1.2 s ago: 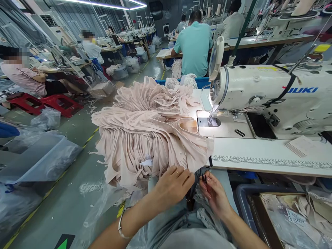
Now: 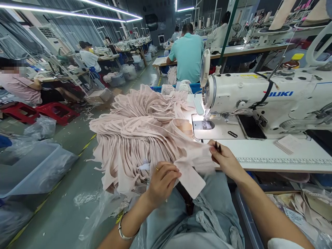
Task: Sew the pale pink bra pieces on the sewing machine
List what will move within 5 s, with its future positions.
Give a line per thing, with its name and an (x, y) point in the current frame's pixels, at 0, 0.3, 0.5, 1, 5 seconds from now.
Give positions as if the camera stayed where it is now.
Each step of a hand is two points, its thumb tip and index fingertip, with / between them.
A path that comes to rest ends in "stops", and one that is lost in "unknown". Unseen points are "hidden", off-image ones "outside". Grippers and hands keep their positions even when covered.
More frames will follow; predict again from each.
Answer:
bundle of pale pink bra pieces: (148, 131) (148, 131) (148, 131) (147, 131) (156, 225)
black thread snips: (217, 147) (217, 141) (210, 160) (196, 169) hidden
white paper tag: (191, 180) (196, 175) (196, 177) (196, 187) hidden
left hand: (175, 172)/(181, 175) (186, 172)/(189, 174) (186, 173)/(189, 175) (182, 179)/(185, 184) outside
right hand: (208, 145)/(209, 154) (213, 141)/(215, 145) (210, 160)/(210, 159) (201, 169)/(202, 172) (192, 172)/(190, 170)

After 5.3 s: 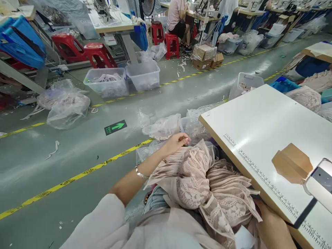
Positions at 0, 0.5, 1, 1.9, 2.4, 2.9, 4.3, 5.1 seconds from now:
left hand: (191, 139)/(190, 142) (203, 145)/(193, 147) (203, 145)/(196, 145) (200, 153)/(193, 154) (202, 152)/(198, 153) (202, 151)/(196, 153) (197, 154)/(191, 156) (198, 146)/(200, 142)
right hand: (256, 208)/(248, 200) (242, 181)/(232, 173) (210, 155)/(209, 160) (205, 164)/(199, 157) (204, 164)/(200, 161) (204, 163)/(200, 162) (205, 162)/(204, 163) (208, 155)/(208, 155)

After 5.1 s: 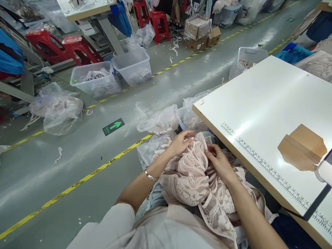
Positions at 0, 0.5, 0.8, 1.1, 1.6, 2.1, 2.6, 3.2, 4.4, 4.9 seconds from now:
left hand: (194, 139)/(195, 135) (200, 153)/(197, 151) (203, 163)/(201, 162) (199, 167)/(199, 168) (199, 170)/(198, 171) (199, 170)/(199, 170) (198, 169)/(198, 170) (198, 170)/(197, 170) (200, 141)/(194, 139) (202, 141)/(196, 141)
right hand: (205, 149)/(205, 147) (204, 143)/(205, 142) (197, 139)/(198, 144) (205, 138)/(208, 150) (200, 148)/(197, 137) (200, 147)/(200, 141) (198, 140)/(196, 142) (200, 141)/(196, 141) (202, 140)/(201, 141) (200, 141)/(201, 144)

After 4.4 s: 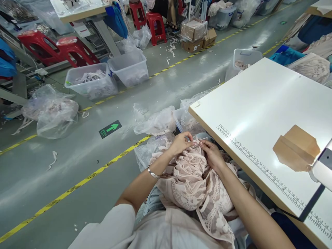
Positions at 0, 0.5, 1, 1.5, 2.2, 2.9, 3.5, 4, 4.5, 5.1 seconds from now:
left hand: (197, 143)/(191, 142) (198, 143)/(193, 143) (198, 144)/(194, 144) (197, 140)/(194, 140) (198, 142)/(191, 143) (196, 155)/(193, 155) (192, 144)/(195, 142) (199, 144)/(195, 145) stops
right hand: (199, 142)/(198, 143) (197, 143)/(198, 146) (199, 141)/(199, 140) (197, 145)/(194, 145) (198, 145)/(197, 145) (198, 143)/(198, 147) (196, 148)/(203, 149) (201, 147)/(202, 150) (199, 148)/(199, 151) (199, 146)/(198, 151)

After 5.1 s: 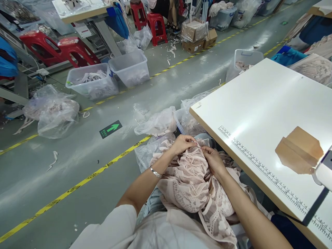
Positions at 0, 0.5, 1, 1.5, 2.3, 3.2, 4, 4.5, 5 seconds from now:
bundle of pale pink bra pieces: (201, 187) (201, 187) (200, 187) (201, 185) (202, 180) (204, 181) stops
left hand: (200, 144)/(197, 145) (200, 148)/(197, 147) (198, 151)/(194, 153) (195, 140)/(193, 139) (181, 181)/(179, 183) (182, 170)/(183, 171) (183, 167)/(186, 173) (187, 167)/(185, 170) (190, 162)/(185, 163)
right hand: (199, 148)/(199, 153) (201, 146)/(200, 152) (194, 147)/(197, 148) (201, 145)/(205, 147) (195, 181)/(193, 181) (197, 197)/(189, 195) (198, 184)/(195, 183) (195, 190)/(188, 191) (194, 194)/(186, 193)

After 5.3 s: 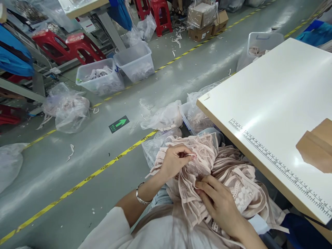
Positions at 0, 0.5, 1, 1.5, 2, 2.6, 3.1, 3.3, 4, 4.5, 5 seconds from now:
bundle of pale pink bra pieces: (212, 176) (213, 178) (212, 176) (214, 178) (209, 175) (206, 185) (200, 179) (200, 179) (201, 178) (200, 176) (197, 174)
left hand: (200, 156)/(193, 158) (196, 154)/(192, 153) (196, 173)/(193, 174) (193, 154)/(188, 160) (209, 190)/(211, 178) (217, 164)/(216, 155) (229, 194)/(228, 197) (229, 195)/(227, 197) (228, 196)/(227, 200) (221, 195)/(222, 196) (206, 136)/(205, 137)
right hand: (202, 188)/(194, 186) (204, 180)/(196, 175) (204, 181)/(197, 175) (254, 187)/(255, 177) (244, 187)/(250, 185) (209, 229)/(210, 227) (249, 183)/(244, 185) (237, 170)/(236, 161) (229, 175)/(231, 178) (246, 178)/(232, 181) (222, 167)/(221, 174)

